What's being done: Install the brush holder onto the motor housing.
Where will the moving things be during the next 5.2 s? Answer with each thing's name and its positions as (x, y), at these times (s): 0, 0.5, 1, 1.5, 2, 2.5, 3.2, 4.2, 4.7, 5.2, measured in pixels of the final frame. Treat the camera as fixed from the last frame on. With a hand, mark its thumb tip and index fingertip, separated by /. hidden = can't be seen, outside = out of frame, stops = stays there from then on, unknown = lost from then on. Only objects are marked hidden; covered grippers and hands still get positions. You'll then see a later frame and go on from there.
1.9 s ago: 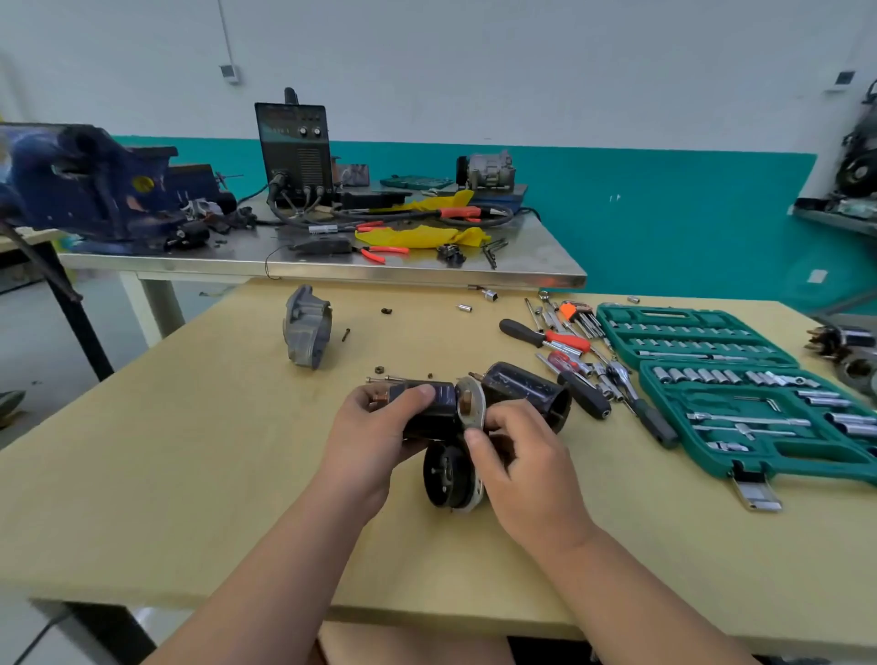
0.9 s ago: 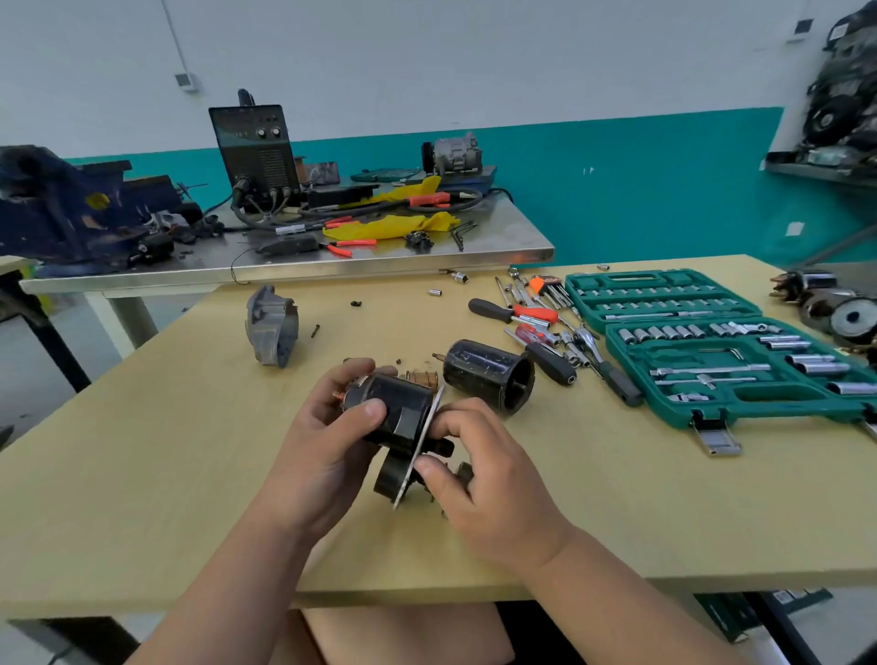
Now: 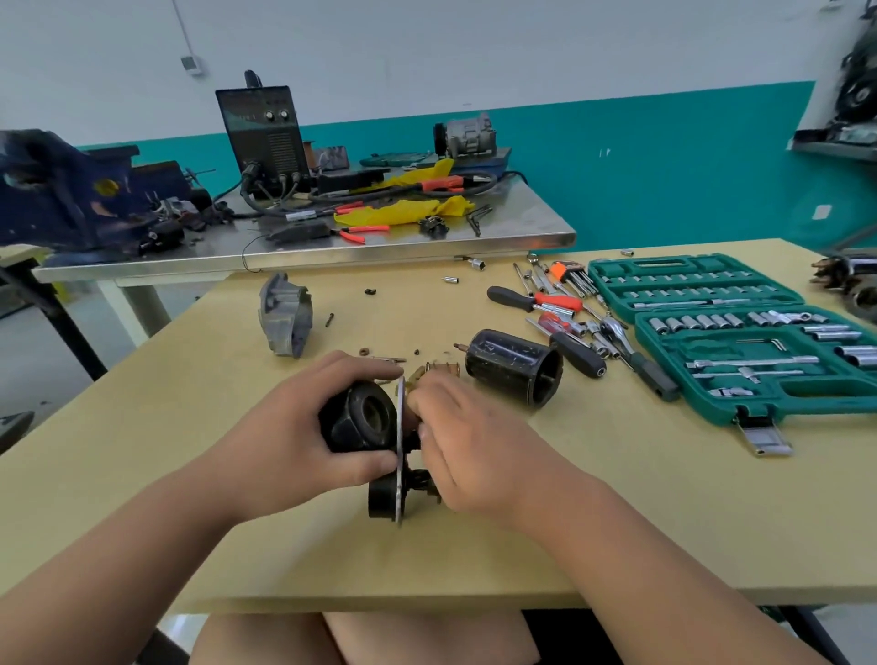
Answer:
black cylindrical solenoid: (359, 417) (335, 426) (297, 451) (386, 414) (392, 438) (353, 463) (318, 465) (325, 453) (331, 449) (338, 450)
pinion drive assembly with metal plate: (399, 483) (382, 496) (353, 512) (408, 468) (424, 445) (413, 443) (382, 440) stops
left hand: (400, 469)/(409, 374) (386, 486)/(403, 405) (361, 503)/(360, 409) (438, 463)/(435, 363) (432, 490)/(452, 382) (416, 511)/(398, 429) (383, 478)/(365, 417) (375, 401)/(370, 392) stops
right hand: (420, 425)/(416, 420) (423, 430)/(412, 416) (355, 463)/(345, 457) (425, 416)/(404, 420) (426, 461)/(409, 474) (413, 456)/(406, 466) (387, 448)/(384, 451) (383, 408)/(381, 419) (386, 400)/(384, 411) (387, 403)/(386, 414)

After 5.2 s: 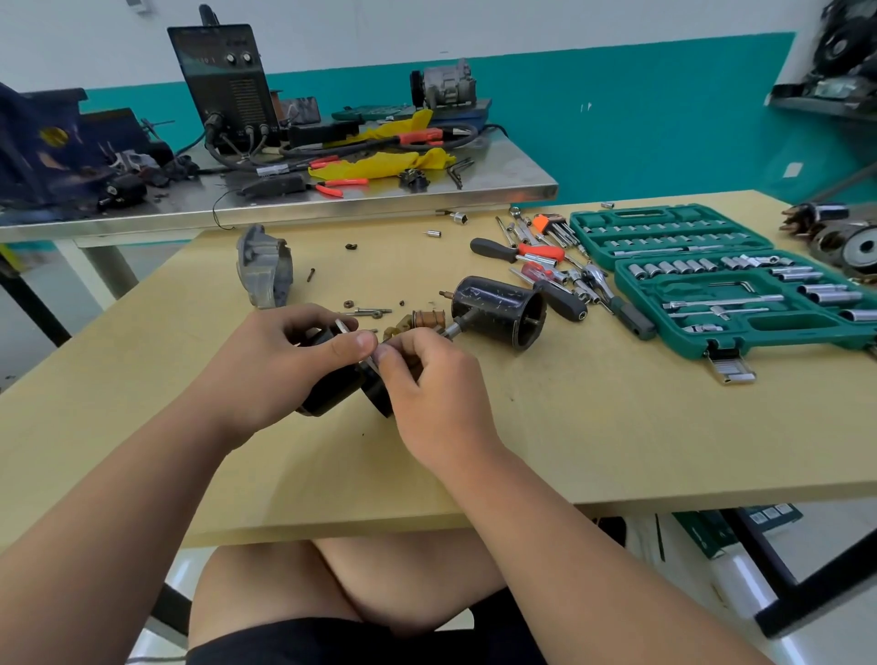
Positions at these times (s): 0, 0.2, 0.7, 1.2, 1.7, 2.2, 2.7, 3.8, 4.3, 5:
black cylindrical solenoid: (330, 385) (327, 386) (363, 356) (364, 369) (375, 357) (383, 362) (376, 360) (425, 320) (422, 287) (403, 293)
pinion drive assembly with metal plate: (377, 380) (375, 379) (403, 354) (404, 352) (409, 360) (408, 362) (403, 369) (428, 379) (428, 352) (408, 362)
left hand: (370, 329)/(366, 330) (367, 331)/(363, 332) (358, 314)/(384, 301) (368, 323)/(383, 315) (367, 327)/(380, 303) (376, 324)/(394, 307) (364, 315)/(388, 304) (466, 325)/(459, 311) (449, 285)/(447, 293) (428, 287)/(429, 306)
right hand: (376, 342)/(375, 354) (383, 360)/(369, 360) (409, 352)/(402, 355) (385, 376)/(400, 374) (393, 390)/(403, 386) (394, 392)/(403, 388) (400, 400)/(391, 385) (438, 359)/(426, 361) (431, 324)/(429, 322) (414, 330)/(407, 342)

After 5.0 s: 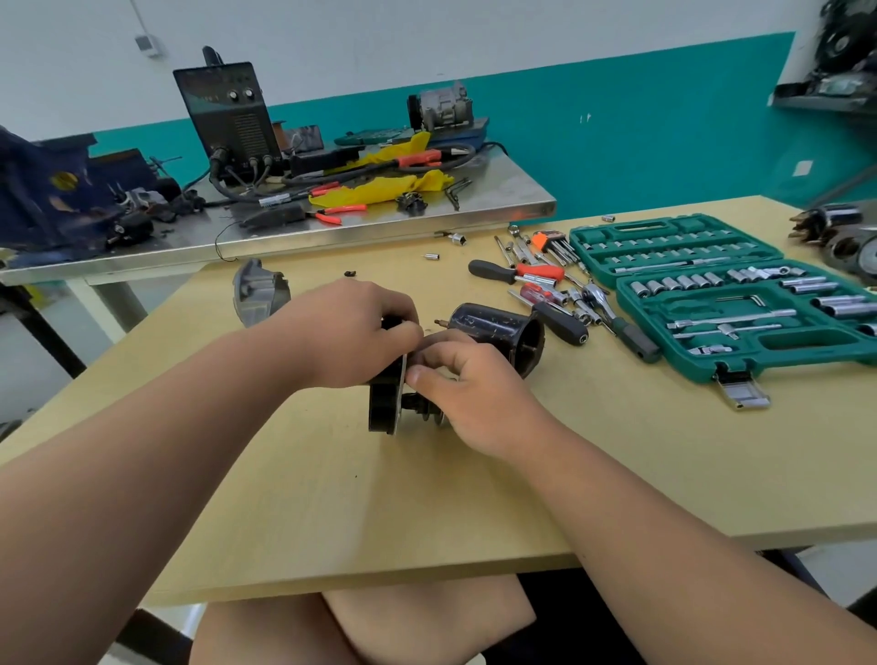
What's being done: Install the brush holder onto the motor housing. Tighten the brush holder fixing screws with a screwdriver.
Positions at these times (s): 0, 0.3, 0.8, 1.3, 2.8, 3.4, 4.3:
black cylindrical solenoid: (391, 329) (377, 333) (324, 372) (311, 382) (309, 393) (335, 414) (339, 418)
pinion drive assembly with metal plate: (399, 400) (390, 404) (364, 402) (351, 414) (369, 387) (395, 403) (398, 402)
stubby screwdriver with red and clear handle: (533, 295) (533, 295) (533, 295) (533, 295) (518, 277) (372, 340) (374, 352)
left hand: (416, 322)/(419, 341) (407, 324)/(409, 345) (346, 327)/(358, 346) (333, 337)/(339, 362) (303, 350)/(336, 358) (318, 367)/(354, 372) (322, 368)/(356, 374)
right hand: (404, 367)/(398, 379) (393, 374)/(395, 384) (354, 362)/(356, 366) (342, 380)/(345, 385) (514, 294)/(525, 277) (389, 330)/(368, 314) (360, 312)/(391, 341)

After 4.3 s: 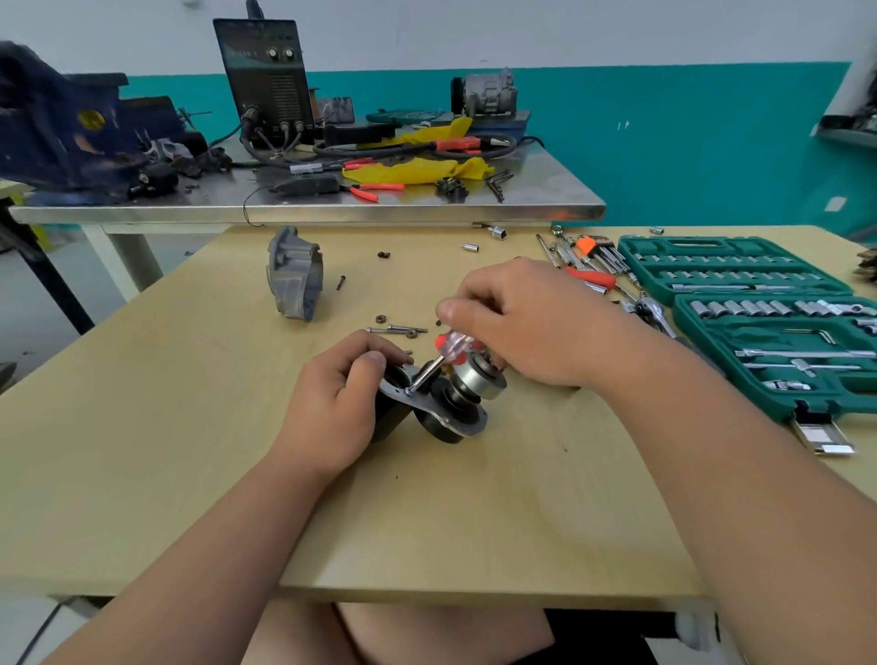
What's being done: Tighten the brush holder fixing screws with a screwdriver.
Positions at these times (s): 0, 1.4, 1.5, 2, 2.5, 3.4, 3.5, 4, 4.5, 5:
black cylindrical solenoid: (386, 413) (402, 412) (401, 412) (402, 414) (403, 418) (385, 416) (358, 410) (328, 425) (333, 434) (343, 443)
pinion drive assembly with metal plate: (452, 403) (459, 401) (459, 401) (460, 405) (460, 407) (431, 389) (402, 382) (379, 374) (377, 383) (376, 383)
stubby screwdriver with red and clear handle: (451, 348) (459, 340) (459, 340) (455, 340) (457, 347) (562, 408) (547, 412) (547, 425) stops
left hand: (374, 356)/(410, 367) (391, 360)/(417, 364) (392, 360)/(418, 365) (392, 363)/(418, 366) (394, 368)/(420, 365) (412, 409)/(402, 388) (388, 403)/(372, 380) (388, 468)/(363, 339) (370, 471)/(351, 404) (389, 455)/(340, 419)
right hand: (433, 300)/(461, 336) (432, 291)/(455, 312) (438, 306)/(447, 310) (426, 309)/(448, 309) (435, 307)/(459, 333) (549, 410)/(563, 408) (532, 418)/(552, 409) (432, 320)/(439, 318) (385, 352)/(371, 354) (385, 410)/(386, 441)

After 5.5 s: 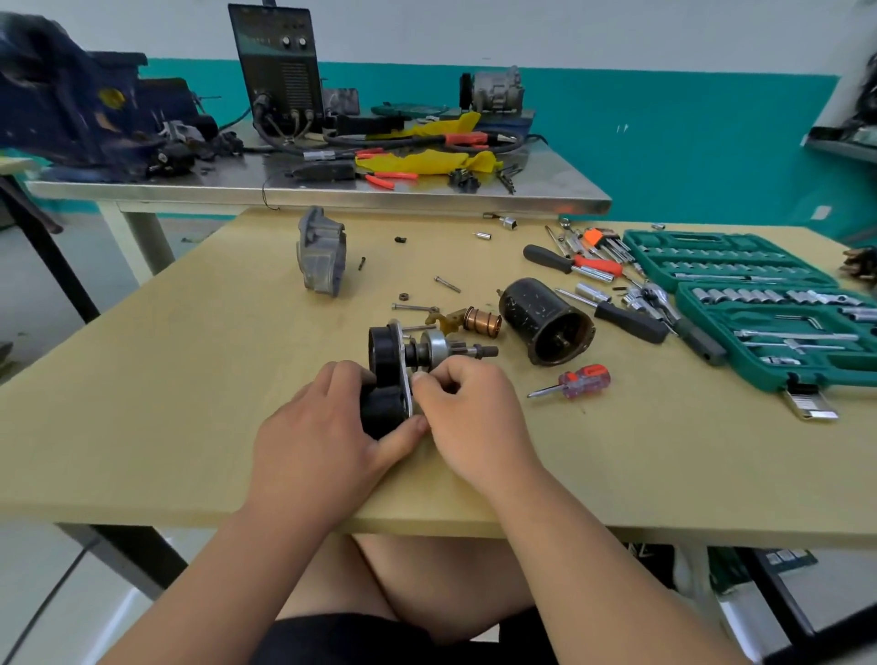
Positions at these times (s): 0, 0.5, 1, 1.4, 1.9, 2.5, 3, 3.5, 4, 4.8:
black cylindrical solenoid: (382, 410) (375, 418) (378, 416) (349, 406) (348, 406) (357, 413) (365, 418) (360, 413) (351, 411) (353, 412)
pinion drive assembly with metal plate: (408, 355) (405, 358) (405, 358) (386, 353) (378, 355) (384, 358) (402, 360) (398, 358) (390, 359) (389, 358)
left hand: (425, 411)/(367, 393) (412, 423)/(370, 386) (418, 424)/(369, 387) (384, 395)/(360, 393) (375, 407)/(364, 397) (384, 412)/(364, 384) (401, 424)/(364, 389) (386, 416)/(360, 386) (383, 404)/(354, 387) (390, 411)/(356, 390)
right hand: (418, 371)/(423, 403) (412, 389)/(414, 416) (411, 381)/(404, 408) (388, 367)/(391, 376) (383, 354)/(390, 355) (387, 364)/(391, 364) (398, 382)/(385, 383) (398, 390)/(385, 395) (382, 386)/(375, 394) (391, 382)/(381, 386)

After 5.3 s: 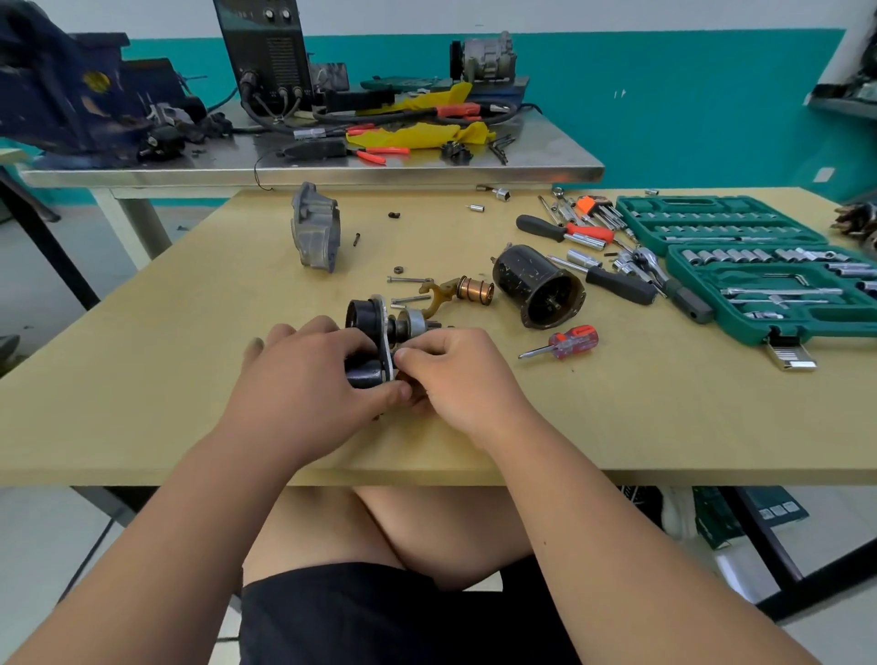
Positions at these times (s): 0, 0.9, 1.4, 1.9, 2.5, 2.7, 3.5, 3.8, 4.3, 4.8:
black cylindrical solenoid: (363, 372) (366, 374) (359, 394) (347, 384) (344, 375) (345, 377) (339, 390) (332, 381) (315, 377) (316, 379)
pinion drive assembly with metal plate: (385, 325) (374, 326) (372, 326) (376, 319) (365, 315) (367, 316) (369, 323) stops
left hand: (412, 382)/(377, 352) (411, 388)/(380, 356) (389, 425)/(377, 360) (379, 424)/(368, 363) (376, 384)/(359, 363) (378, 405)/(369, 354) (360, 441)/(367, 364) (355, 415)/(357, 358) (334, 413)/(313, 355) (328, 414)/(322, 361)
right hand: (396, 351)/(382, 358) (374, 353)/(366, 368) (383, 351)/(365, 360) (385, 360)/(362, 355) (377, 356)/(353, 339) (388, 354)/(359, 354) (377, 358)/(372, 371) (371, 360)/(363, 367) (361, 362)/(351, 369) (359, 358)/(350, 365)

